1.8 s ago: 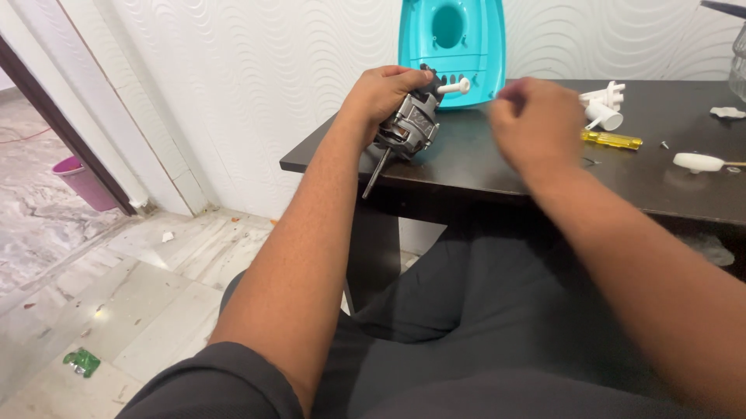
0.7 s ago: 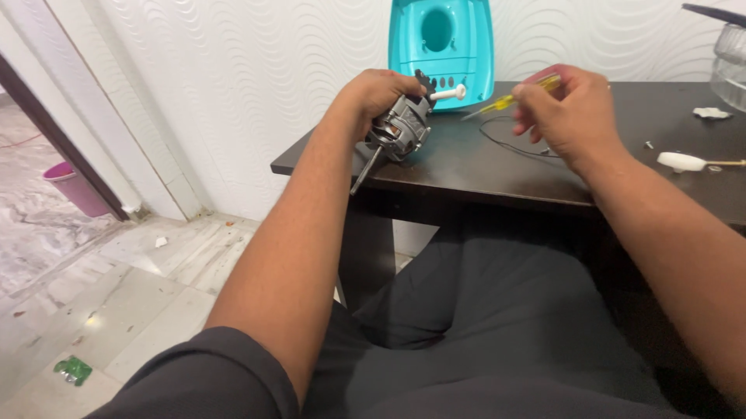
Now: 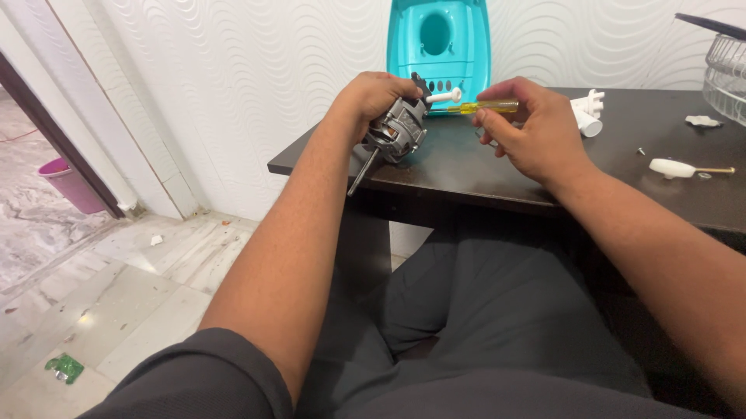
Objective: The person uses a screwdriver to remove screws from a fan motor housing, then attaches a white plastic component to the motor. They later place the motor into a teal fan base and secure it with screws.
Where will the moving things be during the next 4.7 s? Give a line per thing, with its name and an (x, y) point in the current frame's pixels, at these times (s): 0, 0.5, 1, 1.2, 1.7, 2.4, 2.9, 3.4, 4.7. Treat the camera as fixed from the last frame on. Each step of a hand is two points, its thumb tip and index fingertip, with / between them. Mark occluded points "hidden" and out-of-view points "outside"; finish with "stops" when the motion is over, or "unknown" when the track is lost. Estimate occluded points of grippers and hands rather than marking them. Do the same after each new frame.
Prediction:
right hand: (483, 113)/(481, 102) (478, 108)/(482, 115) (478, 113)/(492, 104) (479, 108)/(488, 115) (482, 115)/(496, 105) (484, 113)/(501, 112) (477, 126)/(492, 111) (478, 116)/(480, 125) (481, 105)/(483, 122)

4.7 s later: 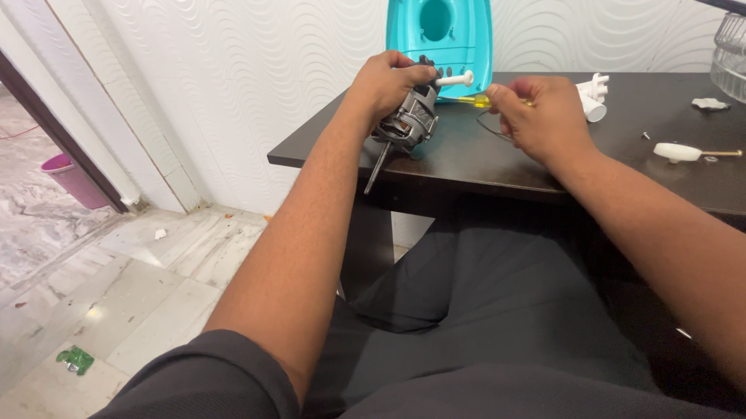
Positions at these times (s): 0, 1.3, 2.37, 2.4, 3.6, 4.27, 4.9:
grey metal fan motor: (409, 116) (411, 120) (421, 120) (421, 120) (427, 115) (427, 114) (419, 110)
yellow screwdriver: (484, 101) (487, 115) (469, 118) (469, 118) (482, 92) (472, 86) (507, 76)
right hand: (490, 91)/(492, 109) (485, 100)/(471, 94) (450, 100)/(445, 98) (451, 100)/(445, 98) (457, 95)/(459, 93) (454, 97)/(457, 99) (463, 97)/(470, 102)

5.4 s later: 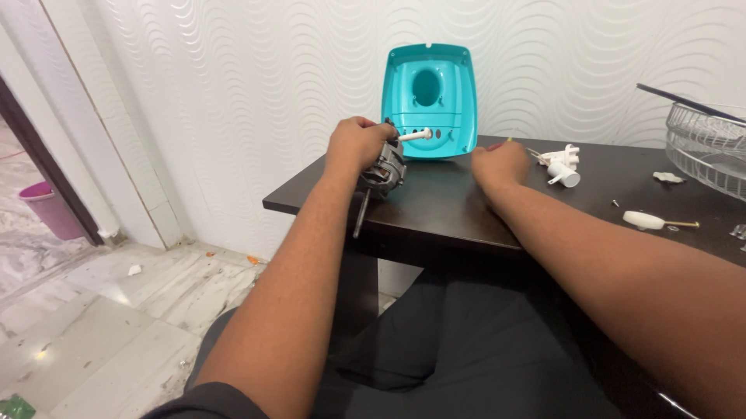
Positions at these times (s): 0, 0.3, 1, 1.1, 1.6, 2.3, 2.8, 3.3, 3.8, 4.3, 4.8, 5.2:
grey metal fan motor: (384, 164) (353, 174) (361, 179) (360, 179) (374, 175) (394, 171) (362, 176) stops
yellow screwdriver: (509, 141) (503, 137) (540, 153) (541, 151) (545, 137) (552, 114) (542, 131) (530, 151) (531, 201) (536, 222) stops
teal plastic fan base: (429, 101) (426, 105) (450, 107) (453, 105) (485, 92) (478, 97) (453, 104) (434, 137) (439, 146) stops
white cylindrical capacitor with wires: (564, 175) (564, 175) (564, 175) (564, 175) (564, 175) (564, 175) (564, 175) (564, 175) (571, 177) (576, 178) (597, 136) (473, 119)
left hand: (392, 132)/(380, 139) (372, 132)/(360, 139) (371, 134)/(362, 143) (372, 134)/(363, 143) (382, 134)/(371, 144) (407, 171)/(373, 130) (387, 121)/(362, 108) (395, 132)/(389, 130) (398, 151)/(396, 141) (402, 155)/(395, 140) (405, 150)/(396, 138) (408, 147)/(395, 138)
right hand: (479, 151)/(491, 155) (473, 147)/(486, 155) (498, 127)/(504, 137) (503, 124)/(508, 132) (530, 113)/(527, 122) (531, 114)/(531, 122) (520, 124)/(517, 129) (529, 145)/(520, 156) (522, 201)/(533, 201) (560, 183)/(584, 176) (589, 139)/(623, 125) (464, 114)/(484, 98)

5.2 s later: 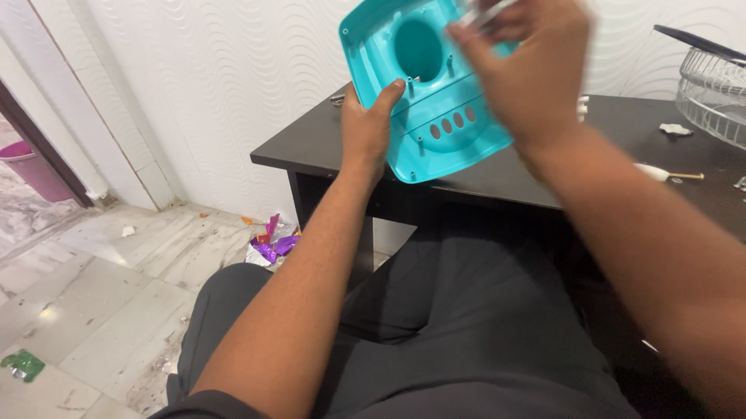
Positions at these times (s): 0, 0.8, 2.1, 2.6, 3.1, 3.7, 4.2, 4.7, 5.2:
teal plastic fan base: (434, 81) (456, 85) (467, 91) (468, 96) stops
white cylindrical capacitor with wires: (472, 19) (432, 59) (465, 61) (473, 70) (465, 73) (462, 71) (466, 89) stops
small metal screw: (576, 141) (576, 141) (576, 141) (576, 141) hidden hidden (453, 73) hidden hidden
left hand: (399, 83)/(385, 74) (417, 88)/(372, 64) (442, 76)/(442, 64) (450, 72)/(448, 59) (445, 74)/(442, 62) (442, 73)/(439, 60) (452, 78)/(449, 64) stops
right hand: (462, 37)/(485, 15) (429, 83)/(439, 69) (448, 86)/(462, 84) (495, 77)/(510, 76) (574, 141)/(577, 129) (589, 67)/(590, 69) (464, 75)/(461, 67) (462, 76)/(456, 63) (457, 82)/(458, 78)

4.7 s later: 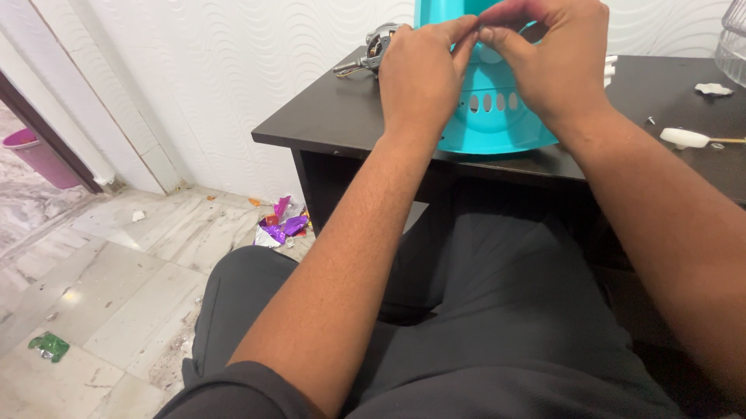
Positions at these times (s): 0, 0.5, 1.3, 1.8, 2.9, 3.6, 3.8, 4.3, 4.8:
left hand: (475, 33)/(472, 19) (469, 35)/(467, 21) (465, 45)/(460, 26) (459, 49)/(455, 33) (452, 54)/(449, 41) stops
right hand: (488, 31)/(481, 16) (481, 40)/(483, 34) (486, 43)/(489, 35) (484, 41)/(486, 38) (468, 43)/(485, 41) (474, 45)/(477, 39) (474, 45)/(476, 24) (468, 42)/(477, 28) (471, 43)/(478, 40)

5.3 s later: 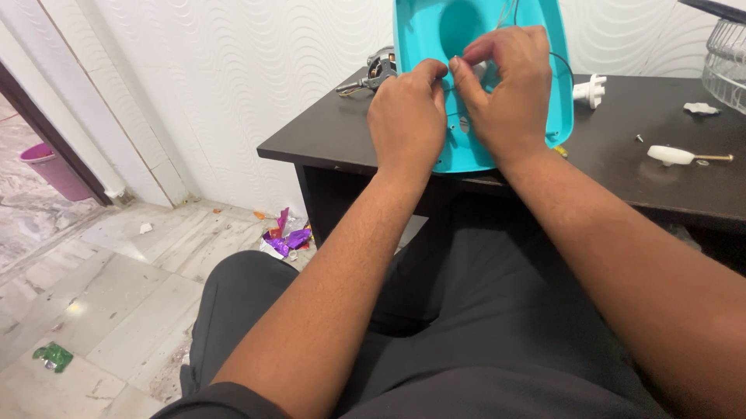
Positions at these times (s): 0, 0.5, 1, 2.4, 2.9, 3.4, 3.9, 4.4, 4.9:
yellow screwdriver: (561, 150) (561, 150) (561, 150) (561, 150) (561, 150) (561, 150) (554, 139) (551, 133) (418, 63)
teal plastic fan base: (480, 79) (486, 76) (490, 76) (440, 26) (376, 48) (371, 66) (379, 70) (375, 64) (371, 71)
white cylindrical capacitor with wires: (479, 72) (485, 71) (483, 70) hidden hidden hidden (381, 52) stops
left hand: (440, 78)/(440, 70) (429, 88)/(443, 40) (421, 84)/(387, 27) outside/(415, 13) (387, 34)/(334, 14) (384, 61)/(342, 41) (387, 67)/(315, 53) (384, 71)/(304, 47) (383, 74)/(309, 51)

